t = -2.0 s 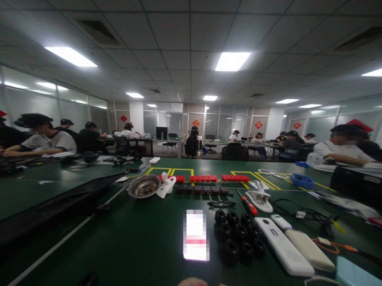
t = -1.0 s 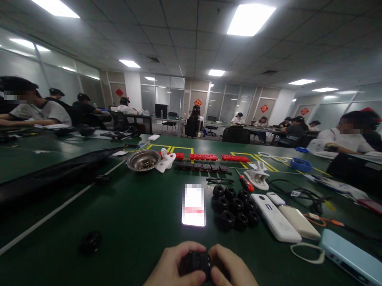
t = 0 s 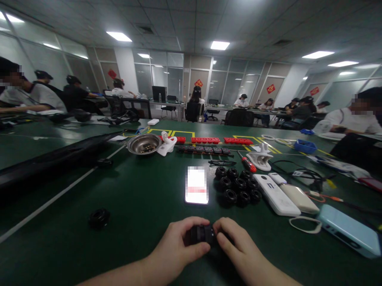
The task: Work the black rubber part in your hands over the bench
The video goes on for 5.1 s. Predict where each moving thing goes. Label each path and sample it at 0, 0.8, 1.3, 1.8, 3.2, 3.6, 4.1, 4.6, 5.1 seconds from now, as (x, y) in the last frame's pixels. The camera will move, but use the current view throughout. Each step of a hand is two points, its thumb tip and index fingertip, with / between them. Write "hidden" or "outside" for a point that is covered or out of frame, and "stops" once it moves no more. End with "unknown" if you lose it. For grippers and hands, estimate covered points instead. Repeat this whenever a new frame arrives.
right hand: (213, 236)/(214, 238) (212, 243)/(213, 236) (213, 245)/(212, 233) (213, 246)/(211, 235) (215, 235)/(217, 248) (214, 240)/(213, 234) (214, 243)/(213, 238) (214, 242)/(213, 239) (213, 249)/(211, 236)

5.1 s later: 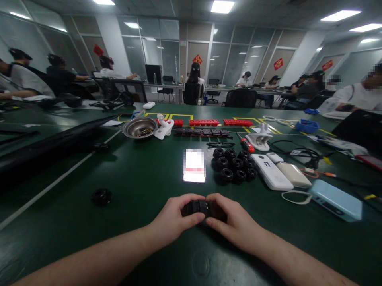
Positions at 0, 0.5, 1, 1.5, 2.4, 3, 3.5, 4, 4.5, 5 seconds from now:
left hand: (204, 216)/(205, 200) (205, 218)/(207, 203) (204, 216)/(205, 198) (205, 222)/(206, 200) (206, 226)/(208, 202) (205, 223)/(207, 201) (204, 220)/(205, 197) (204, 222)/(207, 200) (204, 218)/(206, 201) (204, 219)/(205, 201)
right hand: (208, 219)/(207, 208) (209, 219)/(208, 210) (208, 220)/(209, 214) (210, 212)/(215, 217) (208, 215)/(214, 218) (208, 214)/(214, 221) (209, 215)/(207, 212) (210, 211)/(210, 219) (210, 209)/(212, 220) (207, 214)/(213, 220)

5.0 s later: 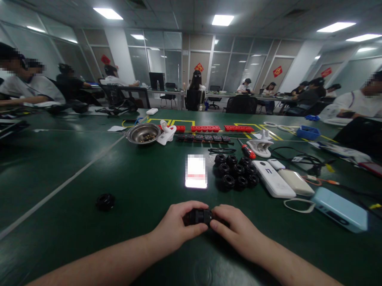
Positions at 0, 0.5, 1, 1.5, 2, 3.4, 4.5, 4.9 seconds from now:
left hand: (205, 226)/(207, 208) (207, 231)/(208, 211) (208, 235)/(209, 211) (207, 234)/(208, 210) (208, 233)/(208, 209) (207, 229)/(207, 208) stops
right hand: (209, 221)/(214, 228) (209, 222)/(216, 231) (210, 222)/(216, 232) (211, 219)/(218, 232) (210, 216)/(218, 231) (210, 227)/(209, 220) (210, 228)/(207, 218) (210, 225)/(209, 221)

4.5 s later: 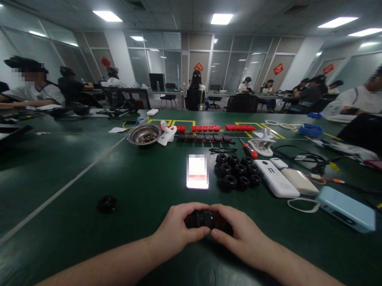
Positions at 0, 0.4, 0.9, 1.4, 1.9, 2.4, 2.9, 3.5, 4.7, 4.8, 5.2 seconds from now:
black threaded cylindrical part: (202, 219) (202, 217) (202, 220) (202, 223) (202, 222) (203, 224) (203, 223) (203, 219) (204, 221) (204, 223) (205, 232)
left hand: (208, 230)/(209, 208) (209, 230)/(209, 204) (211, 236)/(212, 209) (211, 238)/(211, 208) (211, 237)/(210, 208) (210, 238)/(210, 210) (210, 236)/(211, 210) (209, 233)/(209, 205) (211, 233)/(210, 208) (210, 229)/(208, 208) (216, 248)/(211, 224)
right hand: (213, 229)/(209, 219) (212, 226)/(211, 222) (211, 228)/(214, 226) (213, 221)/(214, 226) (212, 223)/(216, 229) (212, 224)/(217, 230) (214, 220)/(220, 234) (212, 228)/(216, 228) (211, 234)/(210, 227) (211, 235)/(209, 228) (212, 221)/(209, 225)

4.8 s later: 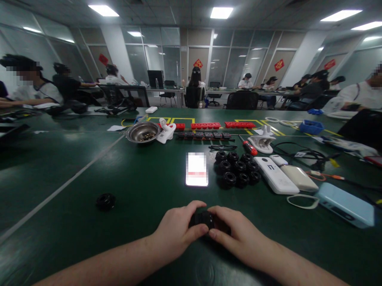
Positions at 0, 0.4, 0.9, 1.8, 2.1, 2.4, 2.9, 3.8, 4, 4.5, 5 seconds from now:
black threaded cylindrical part: (203, 220) (204, 229) (201, 220) (202, 217) (202, 222) (202, 224) (202, 224) (203, 220) (201, 222) stops
left hand: (209, 226)/(207, 206) (215, 245)/(210, 222) (211, 236)/(204, 210) (210, 233)/(206, 210) (213, 243)/(210, 215) (212, 242)/(210, 220) (213, 242)/(210, 219) (211, 237)/(208, 215) (211, 238)/(206, 213) (211, 240)/(205, 215) (210, 242)/(207, 214)
right hand: (210, 232)/(208, 225) (211, 219)/(208, 222) (209, 218)/(207, 223) (211, 230)/(208, 213) (212, 227)/(213, 226) (212, 225)/(213, 224) (212, 220)/(216, 228) (215, 220)/(215, 221) (212, 224)/(213, 224) (213, 223)/(213, 225) (211, 227)/(214, 228)

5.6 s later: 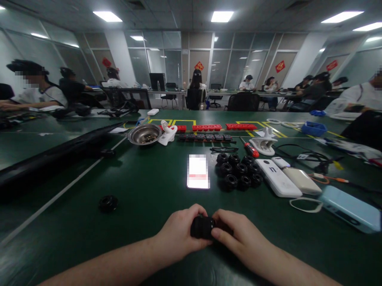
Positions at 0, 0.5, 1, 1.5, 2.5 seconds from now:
black threaded cylindrical part: (203, 227) (203, 226) (203, 225) (203, 226) (207, 221)
left hand: (211, 242)/(207, 220) (210, 241)/(207, 221) (213, 239)/(208, 223) (212, 239)/(209, 218) (210, 238)/(214, 209)
right hand: (213, 229)/(215, 232) (214, 230)/(212, 227) (215, 227)/(209, 219) (215, 238)/(205, 218) (217, 228)/(207, 209)

